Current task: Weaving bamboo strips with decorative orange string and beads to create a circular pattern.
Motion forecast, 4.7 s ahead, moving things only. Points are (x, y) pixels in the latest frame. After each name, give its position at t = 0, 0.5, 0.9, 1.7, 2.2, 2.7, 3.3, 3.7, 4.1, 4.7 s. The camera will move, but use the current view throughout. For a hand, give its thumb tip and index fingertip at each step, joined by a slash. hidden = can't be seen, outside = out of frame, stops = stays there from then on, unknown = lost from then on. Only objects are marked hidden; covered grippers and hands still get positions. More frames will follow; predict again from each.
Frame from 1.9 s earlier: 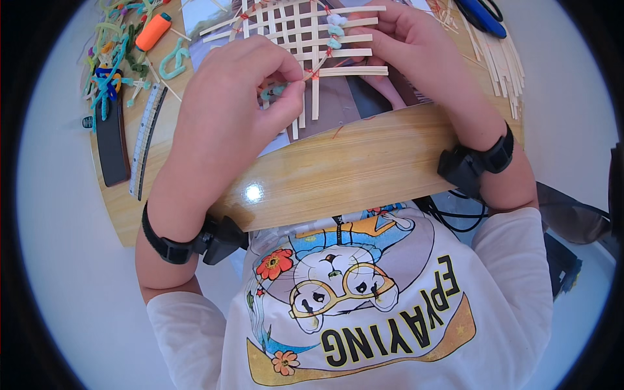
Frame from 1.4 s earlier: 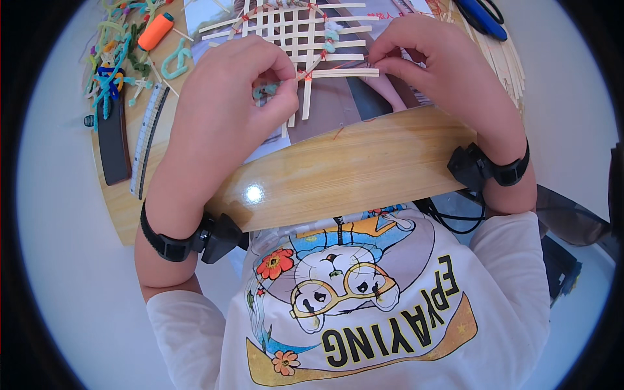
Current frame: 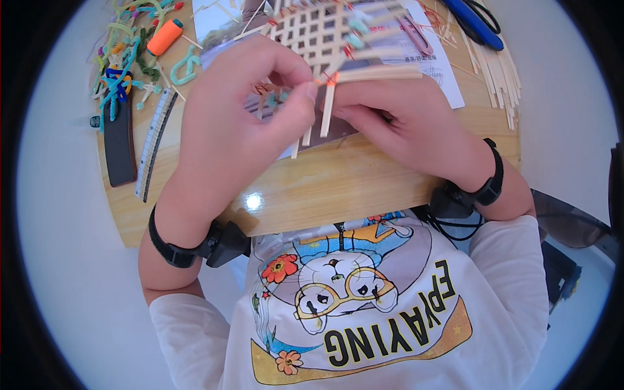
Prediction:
woven bamboo lattice with beads: (304, 41) (299, 55) (308, 44) (320, 55) (305, 48) (293, 25) (279, 13) (294, 18) (307, 28) (318, 36)
length of orange string: (331, 82) (323, 95) (338, 93) (343, 107) (336, 96) (344, 65) (354, 6) (377, 60) (362, 82) (362, 89)
left hand: (297, 91)/(291, 86) (307, 104)/(303, 93) (311, 98)/(308, 85) (323, 114)/(317, 103) (325, 106)/(314, 99) (289, 78)/(280, 65) (229, 56)/(236, 35) (251, 67)/(255, 43) (292, 88)/(290, 71) (295, 92)/(296, 64)
right hand: (341, 119)/(331, 105) (351, 95)/(350, 85) (340, 105)/(327, 107) (345, 85)/(326, 69) (335, 89)/(325, 88) (400, 44)/(374, 34) outside (510, 34)/(488, 20) (407, 60)/(384, 37) (404, 61)/(391, 51)

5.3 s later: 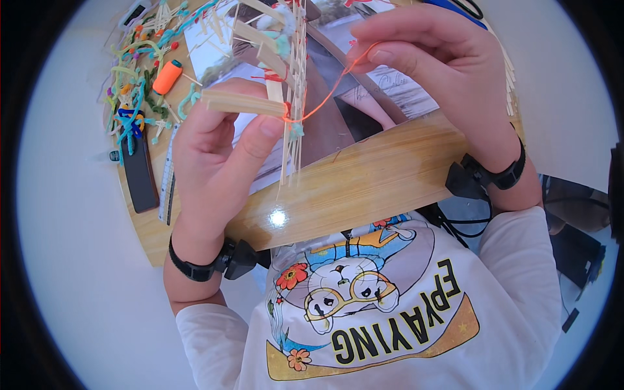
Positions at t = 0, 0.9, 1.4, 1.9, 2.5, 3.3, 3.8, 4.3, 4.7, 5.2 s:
woven bamboo lattice with beads: (293, 68) (294, 70) (292, 70) (275, 71) (260, 82) (266, 78) (272, 80) (278, 81) (274, 98) (289, 90)
length of orange string: (334, 88) (324, 107) (332, 114) (324, 119) (317, 124) (317, 124) (317, 133) stops
left hand: (276, 127)/(272, 99) (295, 124)/(285, 113) (303, 129)/(295, 116) (290, 123)/(289, 113) (288, 130)/(283, 116) (293, 122)/(298, 108) (293, 128)/(300, 113) (282, 124)/(292, 110) (272, 113)/(272, 106) (284, 122)/(289, 113)
right hand: (379, 60)/(361, 36) (344, 78)/(329, 87) (342, 88)/(321, 97) (325, 107)/(309, 98) (337, 116)/(312, 94) (326, 97)/(307, 81) (319, 107)/(301, 96) (313, 113)/(313, 120) (314, 105)/(306, 107) (312, 108)/(312, 113)

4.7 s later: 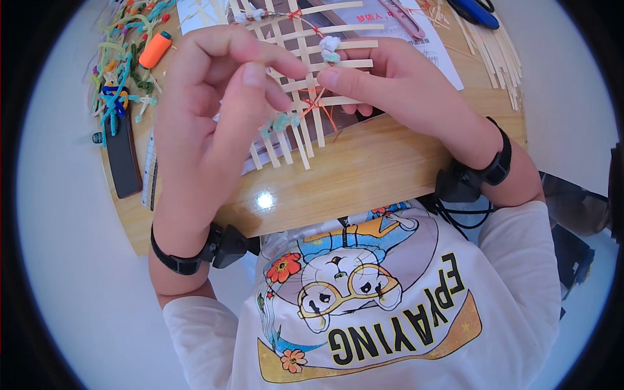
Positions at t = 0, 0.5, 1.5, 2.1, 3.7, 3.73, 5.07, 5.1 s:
woven bamboo lattice with beads: (273, 68) (291, 60) (271, 91) (247, 130) (255, 76) (249, 80) (294, 40) (293, 39)
length of orange string: (320, 107) (319, 106) (264, 75) (237, 108) (224, 87) (224, 92) (224, 70) (224, 69)
left hand: (273, 81)/(274, 72) (283, 96)/(290, 84) (190, 57)/(206, 46) (157, 87)/(183, 81) (166, 50)/(180, 44) (167, 50)/(181, 43) (173, 48)/(180, 50) (172, 46)/(178, 49)
right hand: (319, 77)/(308, 81) (317, 80)/(314, 88) (334, 60)/(311, 47) (315, 82)/(297, 67) (363, 53)/(355, 51) (365, 51)/(357, 48) (332, 55)/outside (332, 57)/outside

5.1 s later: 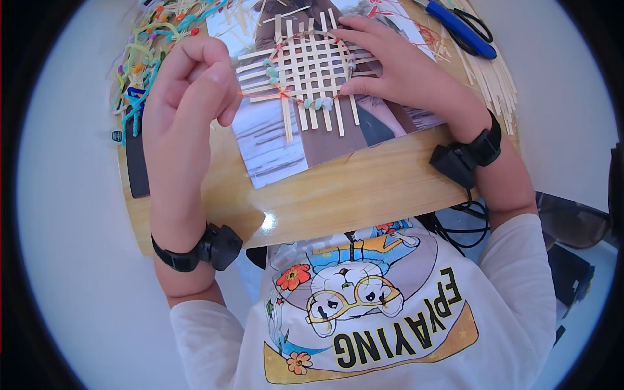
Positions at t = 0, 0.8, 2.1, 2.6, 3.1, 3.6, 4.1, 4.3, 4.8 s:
woven bamboo lattice with beads: (312, 68) (305, 75) (312, 75) (318, 75) (353, 108) (370, 138) (365, 136) (364, 129) (368, 169)
length of orange string: (261, 92) (264, 101) (292, 46) (281, 61) (332, 47) (363, 45) (391, 30) (352, 107) (388, 70)
left hand: (218, 64)/(222, 67) (228, 85)/(232, 82) (287, 118)/(281, 66) (273, 96)/(283, 71) (303, 139)/(294, 108) (306, 137)/(309, 107) (314, 119)/(306, 102) (321, 118)/(314, 102) (339, 151)/(330, 136)
right hand: (346, 87)/(340, 27) (325, 76)/(308, 56) (308, 23)/(296, 34) (308, 3)/(289, 21) outside outside outside (369, 68)/(359, 55) outside

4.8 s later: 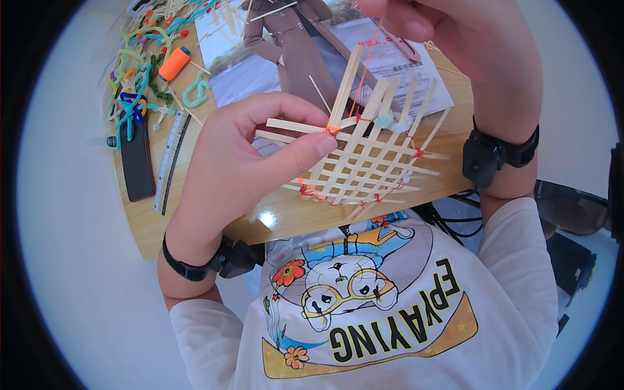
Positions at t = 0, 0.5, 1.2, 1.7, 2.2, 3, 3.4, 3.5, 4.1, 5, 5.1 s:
woven bamboo lattice with beads: (359, 161) (337, 107) (302, 56) (279, 38) (272, 32) (321, 62) (352, 107) (350, 112) (350, 108) (344, 161) (343, 160)
length of orange string: (369, 58) (301, 66) (289, 22) (311, 25) (339, 52) (339, 33) (319, 59) (318, 67) (323, 69) (287, 258) (312, 250)
left hand: (328, 144)/(319, 129) (273, 88)/(281, 71) (271, 85)/(258, 62) (252, 80)/(234, 55) (247, 69)/(232, 48) (262, 89)/(283, 55) (278, 77)/(320, 76) (279, 79)/(317, 81) (296, 89)/(311, 85) (301, 244)/(294, 178) (294, 244)/(294, 182)
right hand: outside (299, 32)/outside (316, 9)/outside (360, 23)/(338, 1) (387, 90)/(385, 86) (381, 16)/(355, 16) (315, 27)/(298, 34) (313, 30)/(296, 37) (323, 41)/(310, 49) (479, 384)/(463, 383) outside/(430, 384)

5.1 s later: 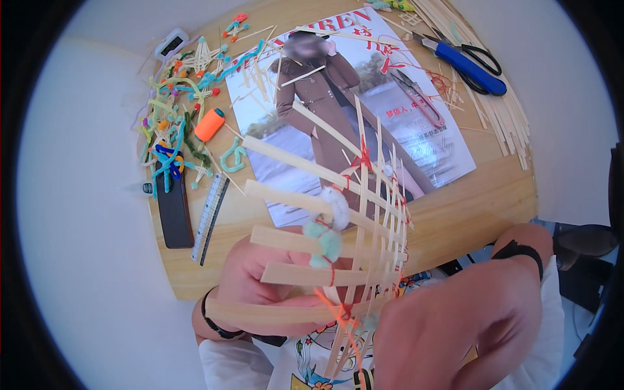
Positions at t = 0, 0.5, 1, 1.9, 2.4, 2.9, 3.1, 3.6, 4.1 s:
woven bamboo lattice with beads: (375, 244) (369, 225) (376, 218) (373, 220) (377, 222) (386, 229) (387, 230) (363, 207) (349, 172)
length of orange string: (351, 336) (386, 320) (430, 178) (378, 150) (401, 161) (406, 163) (395, 160) (374, 155) (364, 151)
left hand: (331, 314)/(334, 268) (335, 299)/(338, 246) (336, 275)/(337, 244) (338, 237)/(345, 203) (339, 238)/(350, 203) (344, 235)/(353, 207) (338, 236)/(353, 205) (322, 229)/(326, 195) (327, 202)/(325, 158)
right hand: outside outside (439, 255)/(423, 266) (403, 190)/(393, 184) (390, 193)/(381, 187) (396, 194)/(388, 188) (395, 189)/(387, 183) (392, 204)/(384, 199) (373, 199)/(369, 196)

